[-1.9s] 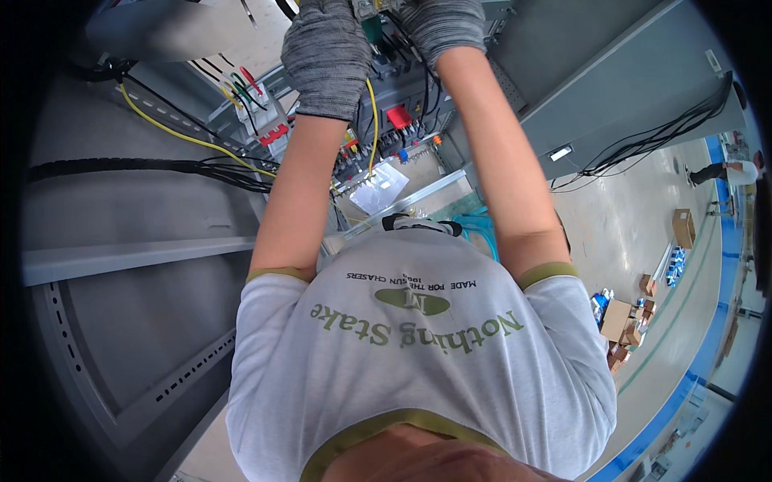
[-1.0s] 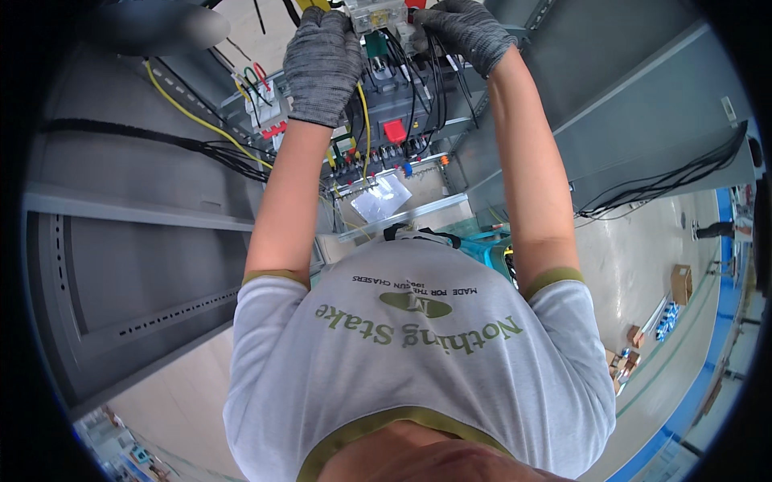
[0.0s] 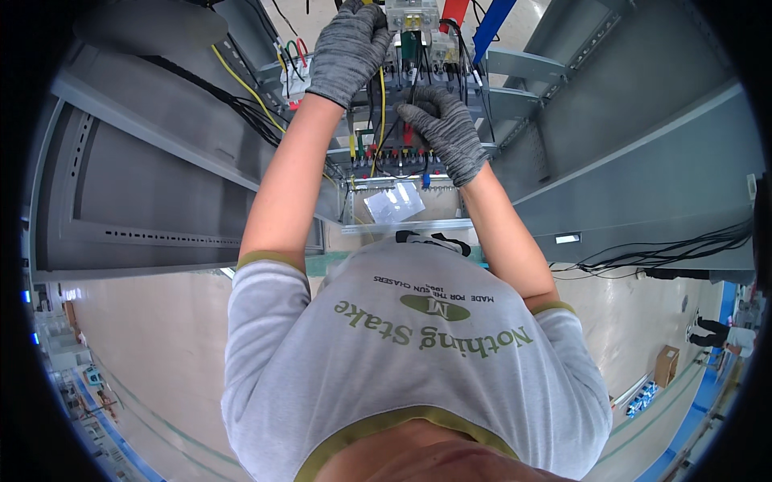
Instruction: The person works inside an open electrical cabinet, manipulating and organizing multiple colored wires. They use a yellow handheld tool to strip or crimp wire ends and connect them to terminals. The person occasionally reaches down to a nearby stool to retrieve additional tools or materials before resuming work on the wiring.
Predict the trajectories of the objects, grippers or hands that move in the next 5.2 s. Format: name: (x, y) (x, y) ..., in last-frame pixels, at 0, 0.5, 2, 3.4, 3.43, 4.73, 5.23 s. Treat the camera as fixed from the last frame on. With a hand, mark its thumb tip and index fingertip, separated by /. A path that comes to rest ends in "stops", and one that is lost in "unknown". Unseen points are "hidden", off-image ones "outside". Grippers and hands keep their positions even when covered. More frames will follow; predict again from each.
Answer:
left hand: (387, 32)/(376, 20) (390, 32)/(379, 21) (393, 28)/(381, 18) (376, 191)/(372, 188) (386, 207)/(384, 201) (385, 358)/(387, 354) (402, 369)/(404, 362)
right hand: (402, 111)/(406, 100) (395, 125)/(399, 115) (442, 130)/(427, 126) (429, 222)/(420, 225) (431, 218)/(420, 220) (394, 474)/(403, 468) (451, 401)/(460, 382)

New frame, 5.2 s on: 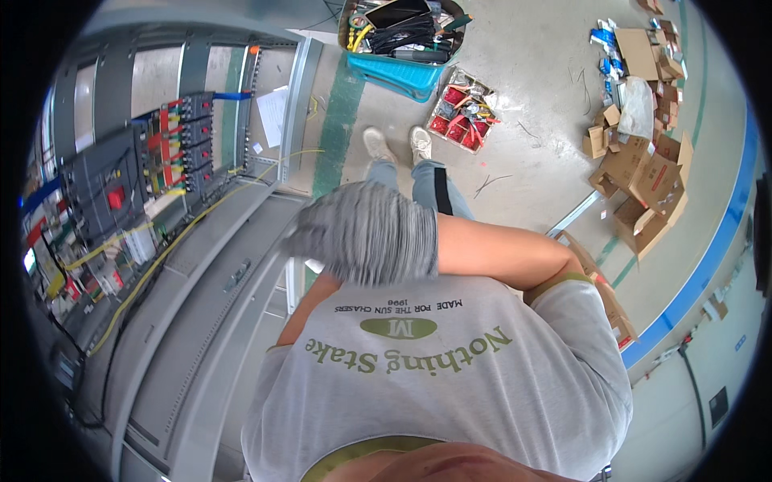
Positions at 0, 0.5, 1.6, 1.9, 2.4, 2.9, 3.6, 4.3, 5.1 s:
green-handled screwdriver: (456, 23) (456, 23) (431, 11) outside outside outside (449, 7) (456, 14) (458, 28)
left hand: (394, 214)/(393, 205) (391, 154)/(390, 148) (399, 53)/(397, 35) (393, 43)/(395, 33) (383, 33)/(383, 29) (368, 47)/(368, 43) (365, 53)/(366, 48) (351, 64)/(352, 60) (360, 59)/(363, 54)
right hand: (332, 270)/(298, 251) (430, 151)/(427, 145) (454, 14)/(456, 14) (468, 24)/(470, 28) (461, 34)/(461, 37) (430, 13)/(431, 17) (433, 10)/(435, 14) (426, 10)/(431, 11) (401, 22)/(407, 22)

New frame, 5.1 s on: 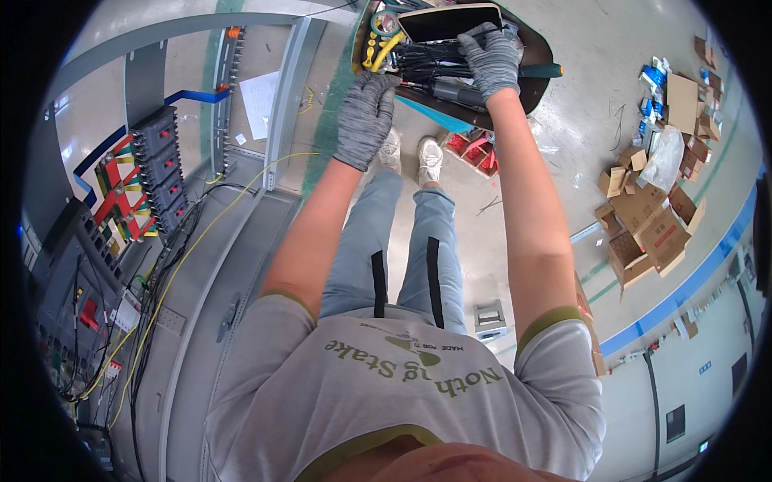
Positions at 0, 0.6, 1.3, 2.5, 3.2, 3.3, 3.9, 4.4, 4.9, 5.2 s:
green-handled screwdriver: (538, 71) (538, 71) (524, 78) (531, 64) (531, 64) (531, 64) hidden hidden hidden hidden
black cable tie: hidden hidden hidden hidden hidden hidden hidden (415, 324) (412, 441) (430, 436)
left hand: (390, 89)/(396, 82) (394, 88)/(398, 80) (389, 87)/(394, 78) (460, 88)/(463, 66) (463, 86)/(461, 68) (463, 86)/(461, 68) (505, 175)/(514, 116) unknown
right hand: (461, 35)/(468, 37) (459, 43)/(465, 45) (526, 55)/(527, 53) (502, 77)/(506, 75) (516, 76)/(514, 77) (510, 77)/(509, 77) (604, 156)/(602, 141) unknown

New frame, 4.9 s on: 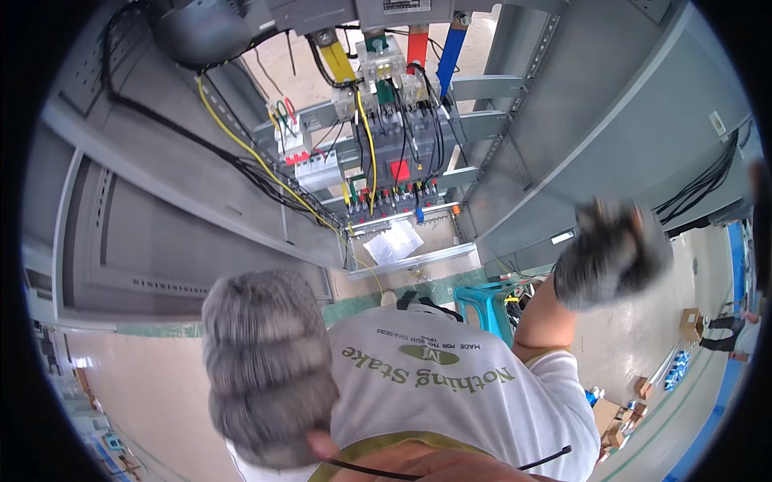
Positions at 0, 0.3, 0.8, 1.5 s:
black cable tie: (416, 476) (454, 462) stops
black cable tie: (560, 199) (476, 73) (431, 77) (419, 76)
left hand: (334, 456)/(348, 431) (360, 108)/(363, 92) (394, 81)/(396, 64) (387, 84)/(393, 68)
right hand: (628, 233)/(630, 210) (523, 79)/(522, 68) (470, 76)/(466, 71) (452, 73)/(449, 68)

